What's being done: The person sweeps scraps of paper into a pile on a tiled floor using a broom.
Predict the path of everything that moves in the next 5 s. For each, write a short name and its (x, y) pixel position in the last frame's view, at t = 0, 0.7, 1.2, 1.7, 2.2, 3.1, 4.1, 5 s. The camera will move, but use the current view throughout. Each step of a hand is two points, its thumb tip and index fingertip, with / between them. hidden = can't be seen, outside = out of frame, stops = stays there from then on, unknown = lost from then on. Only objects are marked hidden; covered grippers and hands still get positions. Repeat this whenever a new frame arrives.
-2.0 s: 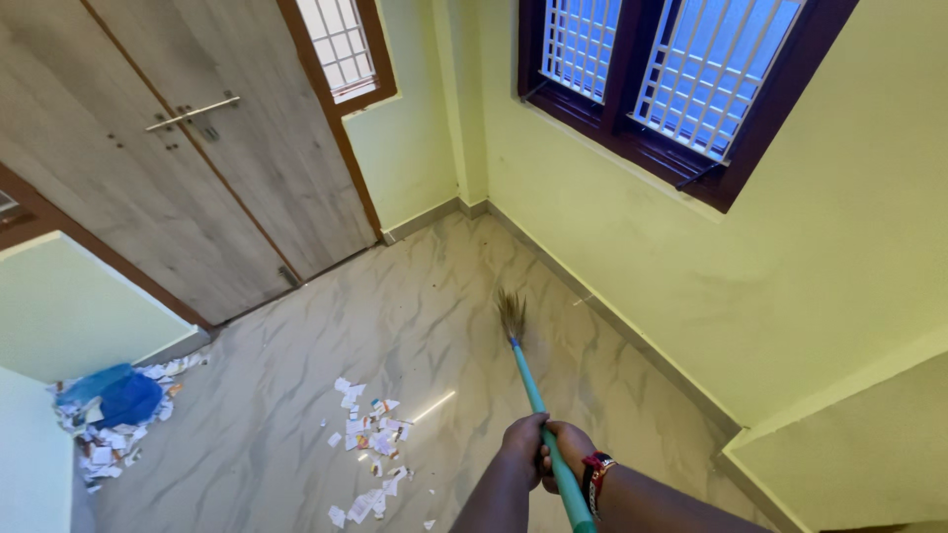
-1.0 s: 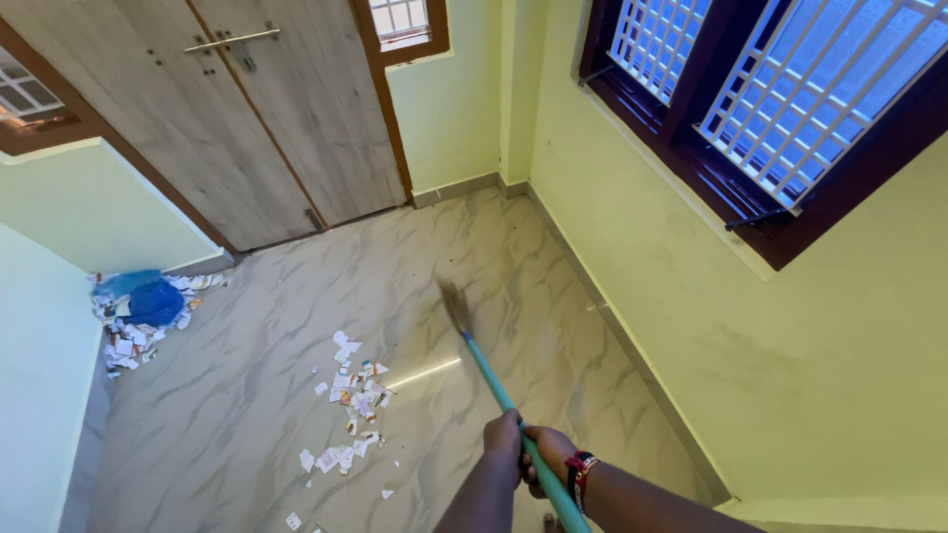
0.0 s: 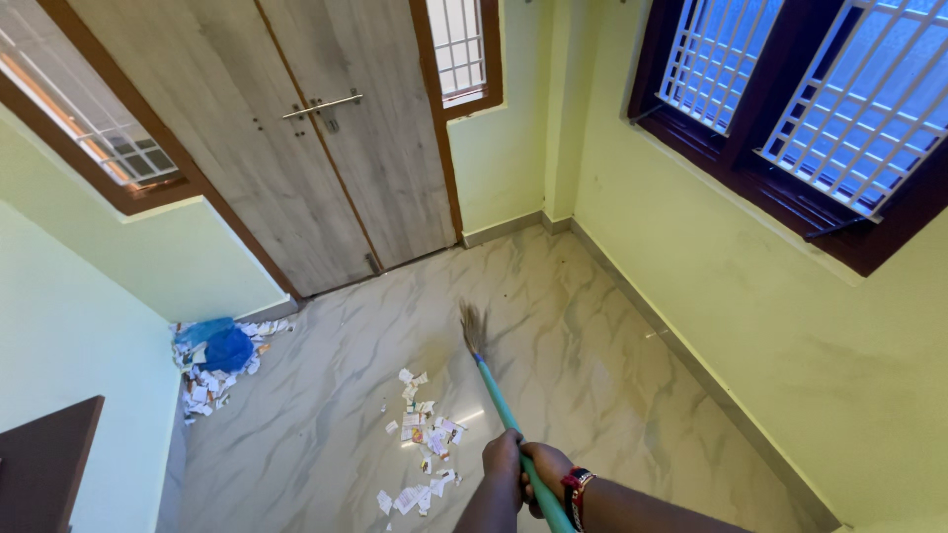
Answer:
grass broom with green handle: (504, 410) (564, 338) (588, 288) (617, 281) (608, 300) (578, 313) (529, 312) (513, 310)
left hand: (516, 434)/(523, 445) (573, 351)/(576, 359) (601, 308)/(599, 309) (622, 293)/(623, 296) (624, 310)/(631, 321) (595, 320)/(608, 328) (558, 319)/(568, 328) (539, 318)/(546, 322)
right hand: (520, 446)/(526, 468) (578, 359)/(581, 375) (601, 318)/(606, 332) (622, 299)/(624, 307) (631, 313)/(640, 317) (609, 323)/(619, 329) (569, 319)/(580, 325) (546, 314)/(549, 320)

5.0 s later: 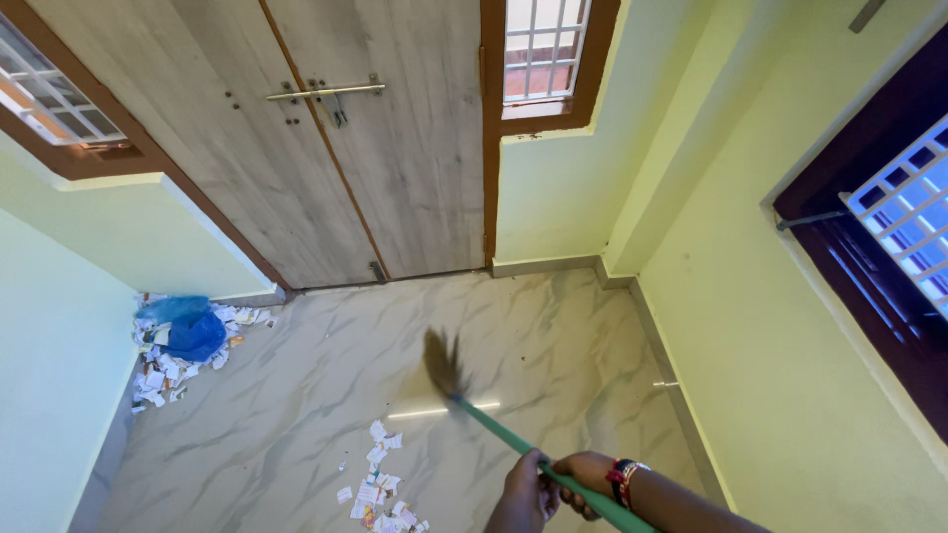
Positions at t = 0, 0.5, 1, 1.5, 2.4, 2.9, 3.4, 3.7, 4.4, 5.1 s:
grass broom with green handle: (510, 438) (474, 432) outside outside outside outside outside outside outside outside
left hand: (543, 455)/(551, 464) (506, 455)/(517, 473) outside outside outside outside outside outside outside outside
right hand: (553, 467)/(554, 484) (517, 484)/(521, 510) outside outside outside outside outside outside outside outside

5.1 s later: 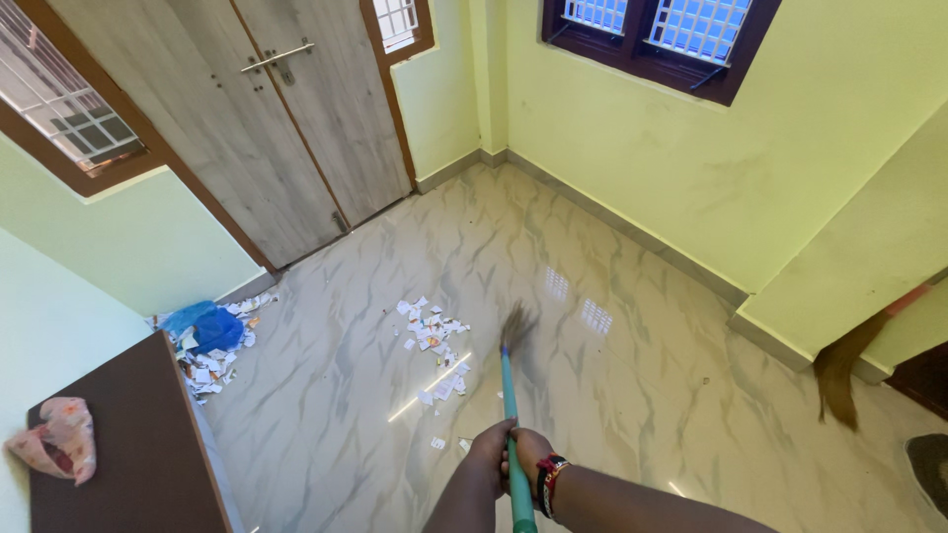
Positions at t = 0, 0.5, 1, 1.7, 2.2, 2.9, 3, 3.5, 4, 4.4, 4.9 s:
grass broom with green handle: (511, 409) (478, 411) (515, 424) (463, 396) (427, 438) (450, 399) (450, 397) (504, 359) (485, 359) (476, 350) (473, 334)
left hand: (513, 417)/(509, 441) (486, 418)/(492, 439) (503, 432)/(501, 456) (469, 408)/(477, 419) (449, 429)/(472, 440) (468, 406)/(485, 417) (468, 401)/(488, 409) (518, 360)/(534, 364) (496, 356)/(516, 360) (486, 351)/(504, 355) (481, 335)/(495, 333)
right hand: (515, 429)/(508, 447) (491, 427)/(494, 449) (498, 440)/(487, 453) (476, 415)/(473, 439) (471, 443)/(482, 457) (482, 416)/(491, 434) (486, 409)/(497, 424) (534, 362)/(544, 373) (524, 352)/(542, 364) (506, 345)/(520, 357) (507, 318)/(525, 321)

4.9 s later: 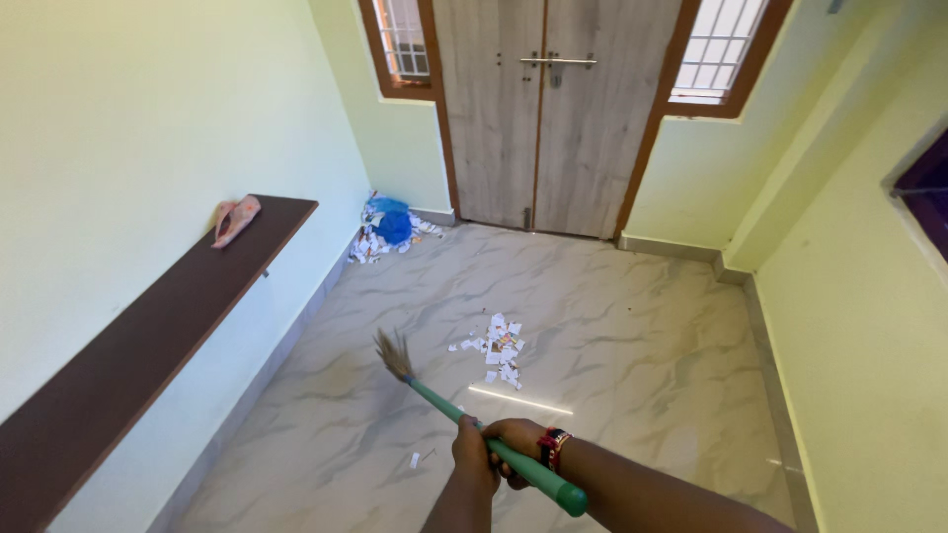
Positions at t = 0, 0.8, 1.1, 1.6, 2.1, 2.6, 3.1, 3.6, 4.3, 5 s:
grass broom with green handle: (453, 413) (444, 478) (440, 475) (482, 467) (507, 499) (507, 526) (532, 483) (566, 402) (556, 401) (531, 360)
left hand: (469, 420)/(485, 429) (463, 475)/(479, 478) (455, 466)/(472, 466) (483, 458)/(501, 452) (506, 490)/(524, 480) (507, 512)/(523, 501) (530, 477)/(545, 467) (563, 403)/(579, 397) (554, 402)/(567, 400) (540, 363)/(549, 365)
right hand: (484, 430)/(492, 450) (492, 478)/(501, 498) (482, 470)/(496, 486) (523, 456)/(539, 467) (540, 477)/(565, 482) (544, 500)/(565, 507) (561, 456)/(584, 461) (600, 385)/(616, 392) (588, 383)/(605, 388) (567, 354)/(588, 368)

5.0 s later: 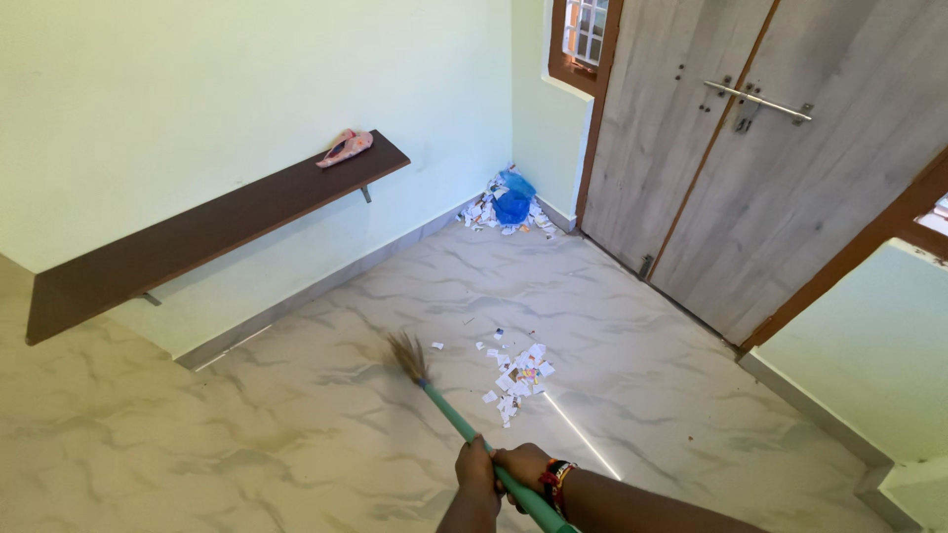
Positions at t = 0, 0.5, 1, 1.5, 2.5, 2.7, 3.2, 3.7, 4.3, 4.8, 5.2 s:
grass broom with green handle: (462, 426) (460, 423) (474, 403) (489, 411) (457, 390) (456, 373) (450, 405) (434, 387) (402, 397) (364, 419) (363, 393)
small pile of paper scraps: (518, 376) (518, 376) (518, 376) (515, 371) (479, 372) (453, 350) (459, 344) (450, 352) (450, 352) (432, 345) (407, 329)
left hand: (477, 434)/(486, 442) (474, 431)/(478, 443) (490, 435)/(495, 436) (500, 424)/(505, 437) (454, 396)/(451, 406) (447, 395)/(456, 400) (449, 407)/(436, 418) (416, 397)/(421, 410) (395, 403)/(394, 414) (375, 427)/(369, 433) (360, 393)/(352, 410)
right hand: (491, 449)/(500, 479) (470, 446)/(476, 472) (497, 452)/(492, 483) (500, 437)/(498, 463) (457, 401)/(445, 416) (447, 402)/(430, 418) (447, 409)/(429, 421) (415, 404)/(393, 411) (390, 411)/(368, 416) (356, 425)/(332, 436) (345, 395)/(334, 393)

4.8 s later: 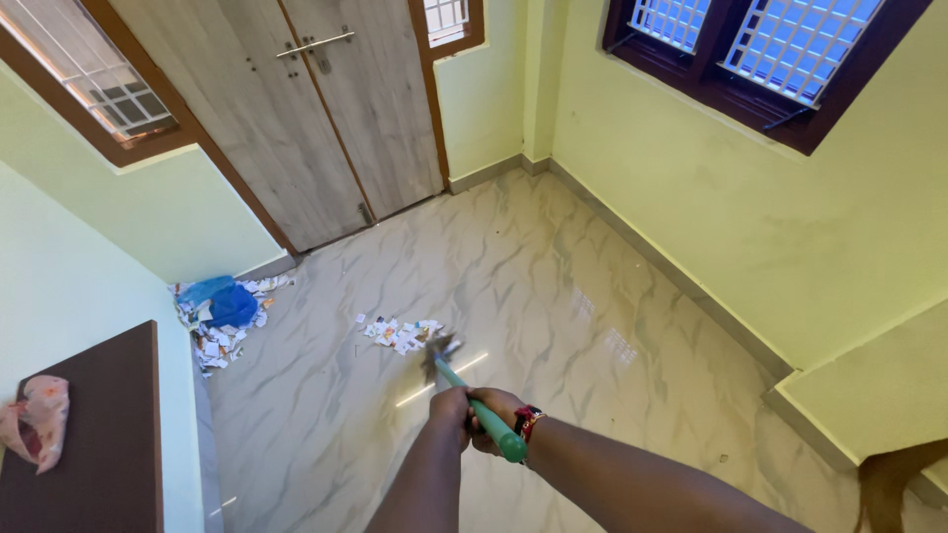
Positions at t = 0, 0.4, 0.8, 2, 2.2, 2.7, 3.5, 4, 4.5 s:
grass broom with green handle: (462, 388) (442, 376) (428, 401) (431, 366) (433, 366) (453, 366) (422, 383) (427, 400) (442, 390)
left hand: (468, 389)/(472, 395) (438, 387)/(451, 398) (432, 398)/(432, 405) (432, 377)/(440, 374) (434, 364)/(438, 377) (454, 367)/(449, 387) (421, 390)/(430, 406) (436, 403)/(437, 417) (441, 398)/(439, 415)
right hand: (469, 389)/(476, 407) (439, 393)/(432, 409) (427, 399)/(426, 418) (430, 387)/(419, 403) (423, 376)/(419, 390) (439, 375)/(427, 387) (415, 410)/(414, 413) (433, 414)/(425, 426) (439, 404)/(425, 420)

